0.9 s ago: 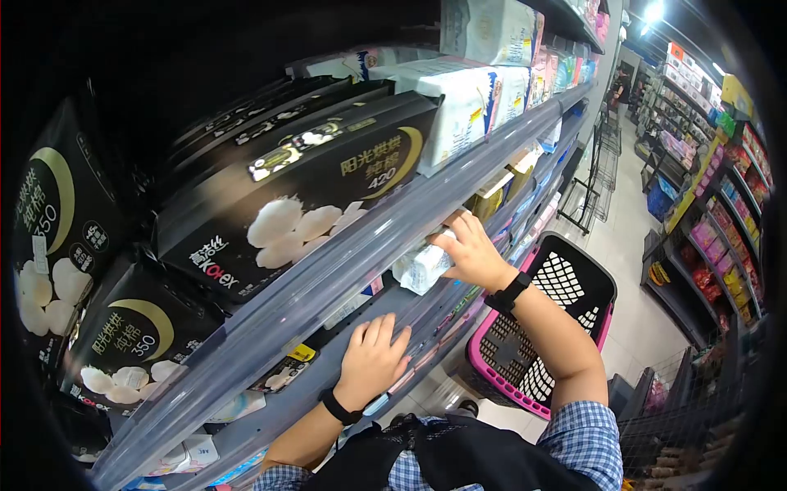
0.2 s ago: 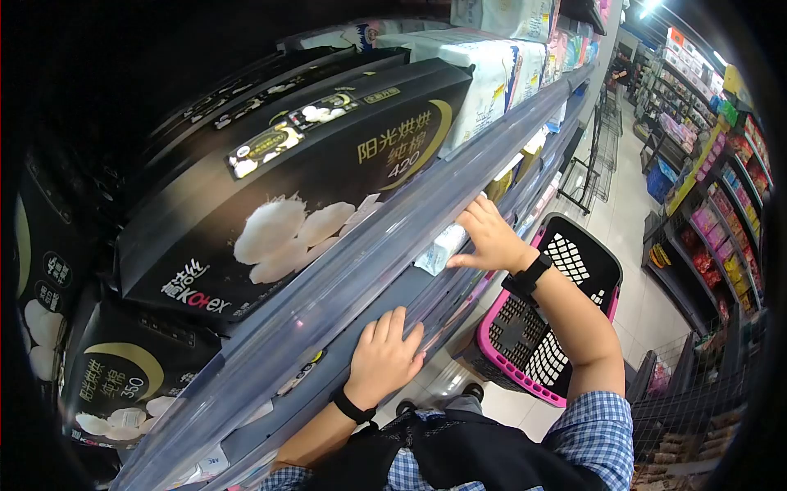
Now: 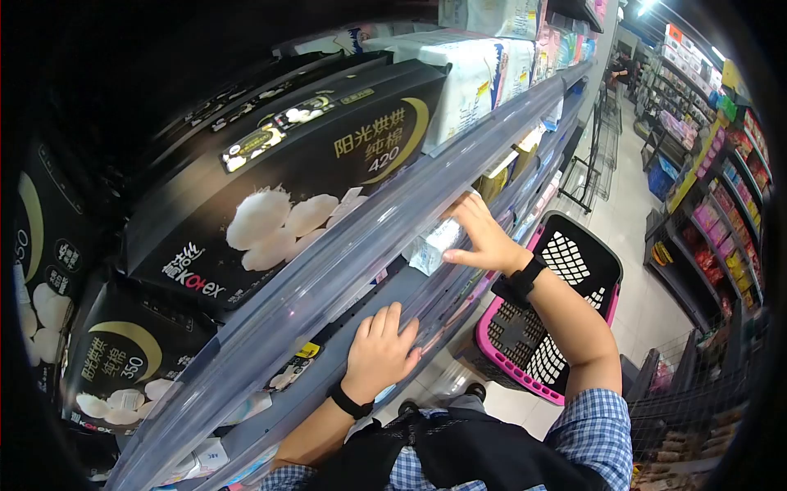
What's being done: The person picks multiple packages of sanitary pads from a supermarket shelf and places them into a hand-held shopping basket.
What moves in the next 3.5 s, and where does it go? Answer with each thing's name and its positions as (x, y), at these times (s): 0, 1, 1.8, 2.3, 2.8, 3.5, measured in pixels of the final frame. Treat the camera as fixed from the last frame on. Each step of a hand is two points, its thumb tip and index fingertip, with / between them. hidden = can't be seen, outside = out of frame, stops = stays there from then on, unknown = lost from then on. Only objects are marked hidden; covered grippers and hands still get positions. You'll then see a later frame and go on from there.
white sanitary pad pack with pink and blue end: (438, 242) (566, 293) (538, 310) (525, 317) (570, 264) (451, 186)
left hand: (416, 350)/(415, 322) (416, 330)/(411, 298) unknown
right hand: (445, 258)/(443, 217) (538, 324)/(541, 318) unknown

